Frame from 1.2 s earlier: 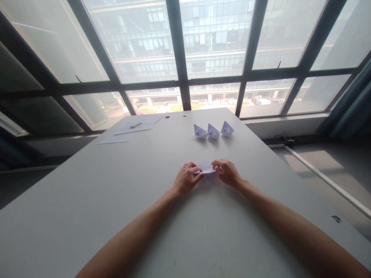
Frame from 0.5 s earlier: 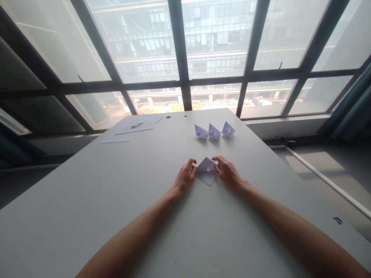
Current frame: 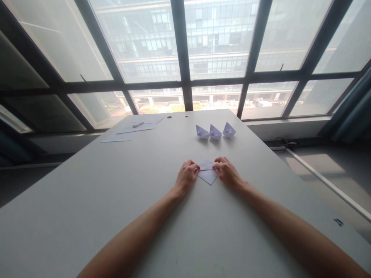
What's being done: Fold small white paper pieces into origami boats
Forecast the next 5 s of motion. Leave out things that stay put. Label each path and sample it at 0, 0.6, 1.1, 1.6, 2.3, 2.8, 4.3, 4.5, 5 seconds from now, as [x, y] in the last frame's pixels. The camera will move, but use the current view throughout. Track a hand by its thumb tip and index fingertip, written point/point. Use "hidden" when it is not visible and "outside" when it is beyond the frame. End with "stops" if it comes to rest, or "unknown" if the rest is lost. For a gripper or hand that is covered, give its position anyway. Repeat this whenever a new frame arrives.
white origami paper boat: [208, 171] [209, 172] [207, 173] [210, 173] [210, 170] [212, 168] [207, 165] [207, 163] [206, 169]
left hand: [197, 170]/[201, 170] [206, 175]/[207, 170] [206, 177]/[207, 170] [201, 176]/[210, 174] [202, 173]/[202, 165] [202, 173]/[203, 168] [200, 167]/[200, 161] [200, 164]/[201, 160] [197, 173]/[202, 172]
right hand: [218, 169]/[212, 170] [216, 171]/[211, 172] [215, 172]/[209, 172] [217, 170]/[211, 171] [217, 167]/[216, 165] [221, 167]/[220, 160] [214, 166]/[212, 158] [215, 164]/[214, 159] [214, 172]/[210, 171]

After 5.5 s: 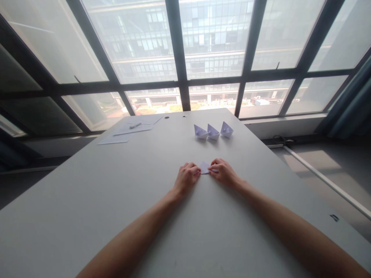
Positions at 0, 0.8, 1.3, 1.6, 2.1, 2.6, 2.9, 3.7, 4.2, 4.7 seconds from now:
left hand: [200, 173]/[202, 173] [204, 175]/[206, 175] [204, 175]/[205, 176] [206, 177]/[206, 167] [206, 177]/[204, 164] [202, 174]/[203, 165] [203, 173]/[203, 165] [201, 169]/[203, 162] [203, 170]/[202, 169] [205, 168]/[203, 166]
right hand: [210, 172]/[207, 171] [209, 173]/[206, 172] [208, 173]/[206, 172] [210, 171]/[206, 170] [205, 175]/[205, 163] [208, 174]/[206, 164] [207, 173]/[204, 165] [213, 166]/[211, 158] [212, 173]/[206, 175] [210, 168]/[208, 164]

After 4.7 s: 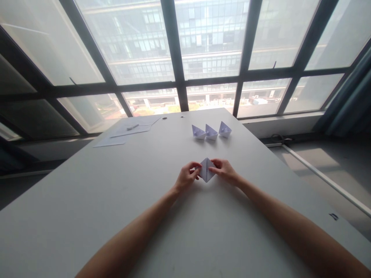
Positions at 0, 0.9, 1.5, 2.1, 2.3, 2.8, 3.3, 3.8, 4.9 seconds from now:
white origami paper boat: [206, 170] [207, 178] [204, 168] [201, 162] [200, 161] [200, 169] [203, 173] [205, 171] [208, 174]
left hand: [203, 169]/[202, 167] [206, 169]/[205, 175] [195, 162]/[197, 163] [184, 157]/[185, 160] [191, 160]/[186, 156] [199, 167]/[193, 157] [203, 170]/[197, 156] [204, 170]/[204, 162] [206, 171]/[206, 161]
right hand: [208, 169]/[206, 165] [208, 170]/[213, 175] [214, 161]/[214, 166] [217, 157]/[216, 159] [216, 158]/[215, 159] [208, 169]/[208, 167] [205, 171]/[209, 177] stops

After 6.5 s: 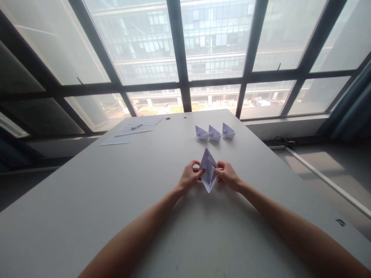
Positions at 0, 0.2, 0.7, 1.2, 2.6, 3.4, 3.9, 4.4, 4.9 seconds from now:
white origami paper boat: [208, 170] [208, 170] [209, 170] [209, 171] [203, 164] [208, 168] [207, 168] [207, 169] [235, 140]
left hand: [207, 169]/[201, 167] [207, 168]/[202, 166] [207, 169]/[207, 167] [205, 171]/[208, 170] [202, 169]/[202, 168] [201, 169]/[200, 164] [200, 172]/[198, 161] [190, 164]/[189, 159] [191, 165]/[190, 159]

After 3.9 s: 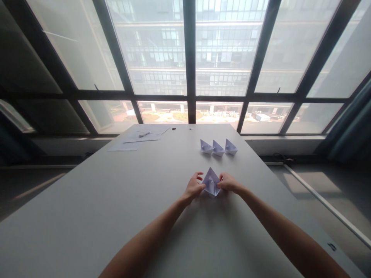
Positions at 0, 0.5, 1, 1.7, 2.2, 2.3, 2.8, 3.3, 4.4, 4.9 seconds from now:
white origami paper boat: [212, 182] [212, 184] [238, 158] [245, 147] stops
left hand: [205, 186]/[204, 175] [196, 178]/[196, 172] [197, 179]/[196, 173] [199, 180]/[199, 174] [200, 179]/[203, 176] [205, 183]/[205, 174] [210, 195]/[206, 181] [210, 195]/[207, 181] [205, 186]/[205, 178] [206, 185]/[205, 177]
right hand: [219, 187]/[219, 182] [214, 182]/[217, 184] [240, 157]/[242, 159] [246, 147]/[249, 145] [245, 144]/[244, 144] [232, 157]/[230, 153] [211, 194]/[210, 180] [211, 194]/[210, 181] outside outside

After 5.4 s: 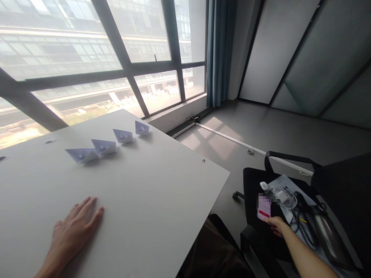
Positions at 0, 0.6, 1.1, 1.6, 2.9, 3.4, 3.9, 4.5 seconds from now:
white origami paper boat: [82, 155] [82, 155] [82, 155] [82, 155] [82, 155] [84, 177] [87, 208] [88, 213]
left hand: [96, 206]/[95, 198] [96, 208]/[95, 198] [97, 209]/[96, 198] [99, 208]/[97, 198] [67, 169]/[71, 166] unknown
right hand: [263, 216]/[267, 216] [255, 211]/[271, 214] [251, 203]/[264, 206] [223, 151]/[222, 147] [107, 175]/[103, 176] [108, 173]/[104, 174] [84, 198]/[81, 198] [95, 187]/[96, 189]

